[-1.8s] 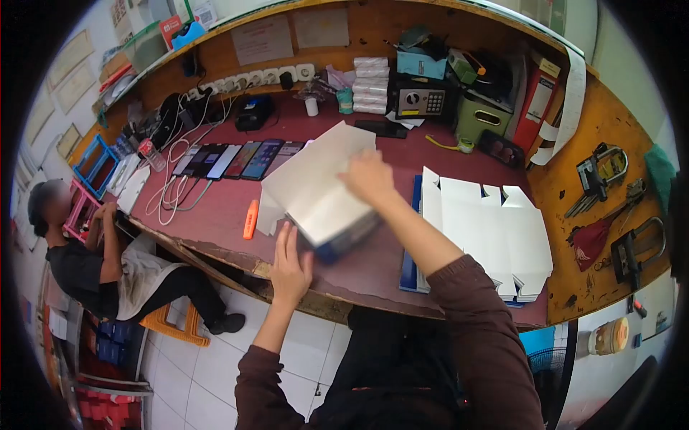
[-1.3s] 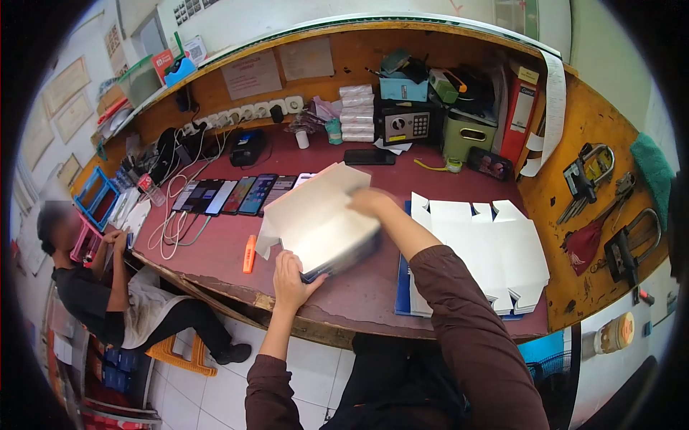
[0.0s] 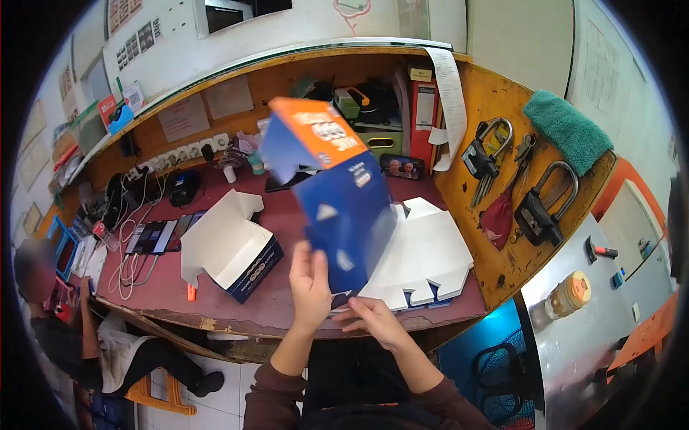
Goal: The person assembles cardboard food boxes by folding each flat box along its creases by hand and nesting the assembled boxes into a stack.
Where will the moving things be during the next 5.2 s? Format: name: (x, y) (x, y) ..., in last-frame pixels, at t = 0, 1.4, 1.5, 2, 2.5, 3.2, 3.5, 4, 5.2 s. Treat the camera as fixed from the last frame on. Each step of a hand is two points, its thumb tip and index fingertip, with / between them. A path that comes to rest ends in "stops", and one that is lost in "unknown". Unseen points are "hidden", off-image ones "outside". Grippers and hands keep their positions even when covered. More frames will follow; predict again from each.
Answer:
blue and white cardboard food box: (337, 199) (375, 299) (361, 289) (348, 318) (344, 271) (344, 233) (341, 235) (357, 249) (371, 270)
left hand: (330, 252)/(330, 243) (251, 279)/(294, 264) (233, 285)/(275, 262) (262, 316)/(277, 294) (289, 300)/(343, 315) (328, 285)/(323, 274) (321, 285)/(316, 270) (297, 276)/(308, 264) (318, 301)/(318, 296)
right hand: (350, 301)/(339, 305) (351, 327)/(348, 317) (349, 340)/(342, 331) (470, 333)/(398, 316) (381, 297)/(382, 282) (420, 277)/(406, 260) (405, 274)/(407, 267) (371, 270)/(386, 259) (356, 278)/(367, 252)

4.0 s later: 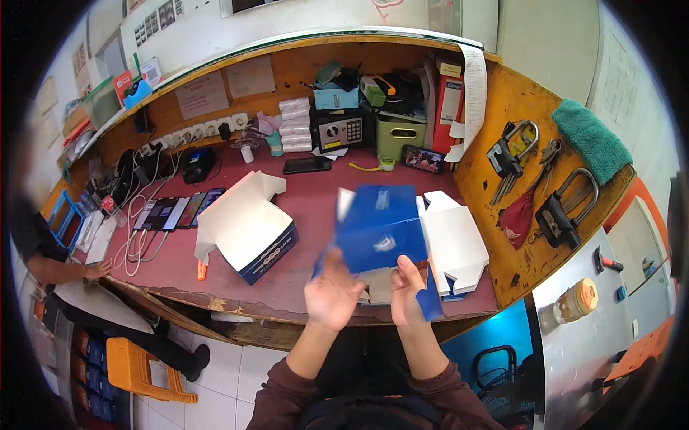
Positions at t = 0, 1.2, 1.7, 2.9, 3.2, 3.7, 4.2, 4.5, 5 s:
blue and white cardboard food box: (248, 227) (248, 227) (248, 227) (230, 230) hidden hidden hidden hidden hidden
blue and white cardboard food box: (379, 236) (351, 263) (349, 261) (269, 202) (212, 211) (214, 216) (213, 219) (219, 224) (236, 220)
left hand: (322, 259)/(334, 247) (343, 286)/(346, 280) (338, 286)/(343, 281) (232, 273)/(231, 256) (234, 278)/(236, 274) (240, 279)/(238, 274) (238, 281)/(238, 279) (241, 283)/(242, 279) (239, 276)/(237, 264)
right hand: (401, 257)/(417, 247) (388, 263)/(400, 239) (387, 268)/(402, 235) (269, 264)/(275, 259) (230, 269)/(236, 261) (240, 266)/(248, 256) (243, 266)/(253, 258) (248, 278)/(256, 269) (239, 261)/(243, 262)

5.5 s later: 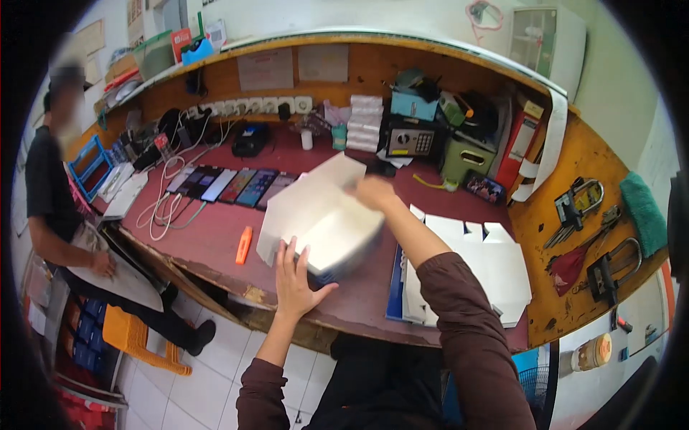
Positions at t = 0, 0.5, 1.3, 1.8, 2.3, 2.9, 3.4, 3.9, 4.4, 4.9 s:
blue and white cardboard food box: (323, 217) (329, 215) (377, 226) stops
blue and white cardboard food box: (476, 263) (476, 263) (460, 266) (437, 181) (437, 255) (450, 254) (475, 282) (436, 263) (461, 272) (435, 222)
left hand: (332, 279)/(305, 248) (324, 269)/(307, 263) (467, 318)/(464, 295) (457, 253)/(461, 242) (482, 289)/(483, 268) (463, 272)/(483, 253) (444, 282)/(458, 280) (401, 324)/(451, 292) (473, 322)/(470, 277) (447, 304)/(455, 291)
right hand: (347, 194)/(359, 193) (347, 204)/(357, 202) (515, 295)/(494, 309) (464, 301)/(452, 299) (550, 317)/(546, 308) (519, 320)/(533, 303) (440, 343)/(456, 328) (529, 317)/(519, 304) (529, 326)/(527, 304) (512, 304)/(530, 289)

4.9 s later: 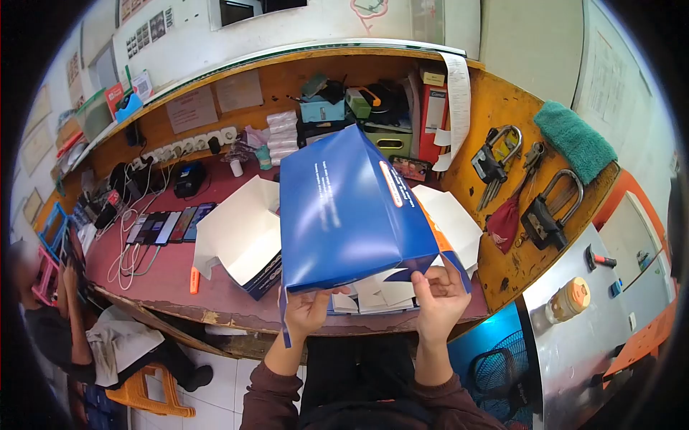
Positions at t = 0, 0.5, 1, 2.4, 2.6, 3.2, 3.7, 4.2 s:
blue and white cardboard food box: (350, 215) (358, 228) (373, 264) (221, 227) (226, 227) (245, 225) (245, 220) (252, 223)
left hand: (329, 287)/(331, 273) (355, 276)/(355, 265) (338, 273)/(346, 292) (235, 288)/(235, 286) (236, 289)/(238, 285) (236, 281)/(232, 269) (260, 279)/(238, 260) (259, 276)/(240, 268)
right hand: (415, 275)/(434, 255) (391, 273)/(402, 266) (360, 285)/(381, 258) (243, 277)/(251, 270) (245, 282)/(251, 276) (243, 271)/(253, 272) (270, 204)/(282, 201) (274, 206)/(285, 204)

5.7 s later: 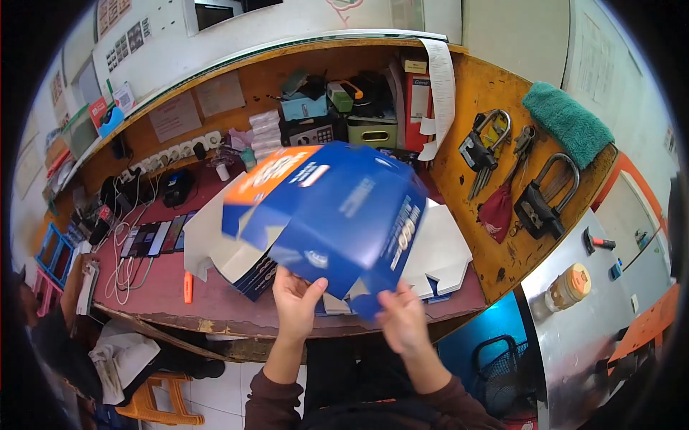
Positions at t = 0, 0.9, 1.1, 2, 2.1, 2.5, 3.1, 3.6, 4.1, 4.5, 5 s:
blue and white cardboard food box: (339, 215) (365, 281) (395, 267) (382, 252) (406, 252) (349, 289) (367, 243) (422, 248) (406, 230) (390, 225) (404, 243)
left hand: (320, 272)/(309, 252) (292, 285)/(337, 256) (351, 313)/(348, 308) (332, 308)/(333, 296) (305, 293)/(326, 275) (260, 300)/(277, 274) (239, 257)/(321, 258) (377, 327)/(374, 274) (374, 287)/(358, 254) (362, 281)/(345, 257) (326, 273)/(337, 268)
right hand: (386, 291)/(378, 275) (414, 313)/(418, 290) (396, 337)/(437, 309) (358, 332)/(379, 300) (349, 331)/(368, 307) (456, 316)/(404, 303) (432, 283)/(424, 269) (413, 293)/(405, 273) (437, 286)/(452, 267) (441, 279)/(442, 261) (409, 271)/(424, 254)

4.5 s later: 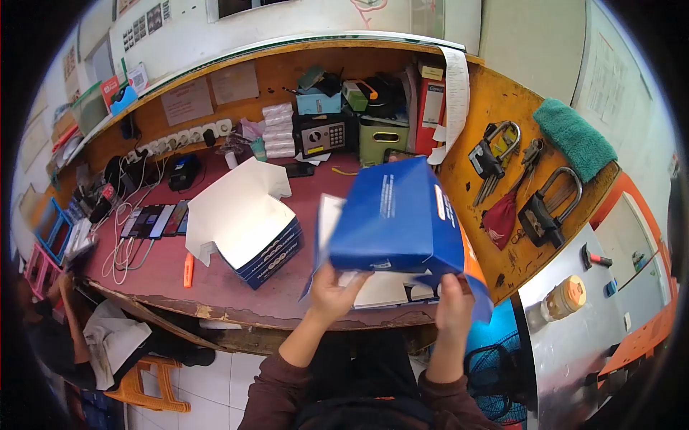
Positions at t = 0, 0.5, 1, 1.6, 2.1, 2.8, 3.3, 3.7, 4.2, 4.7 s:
blue and white cardboard food box: (396, 224) (409, 242) (400, 269) (212, 200) (220, 208) (234, 218) (252, 212) (246, 215) (252, 216) (240, 216)
left hand: (370, 274)/(356, 248) (336, 263)/(347, 258) (347, 302)/(334, 297) (221, 277)/(220, 266) (231, 278)/(233, 273) (236, 281)/(238, 278) (237, 276)/(237, 267) (246, 276)/(235, 261) (269, 272)/(242, 252) (256, 272)/(228, 249)
right hand: (446, 277)/(448, 260) (417, 267)/(432, 251) (381, 266)/(385, 252) (222, 269)/(234, 263) (235, 260)/(248, 251) (250, 275)/(252, 270) (235, 259)/(239, 257) (255, 189)/(274, 174) (270, 199)/(283, 197) (275, 181)/(291, 195)

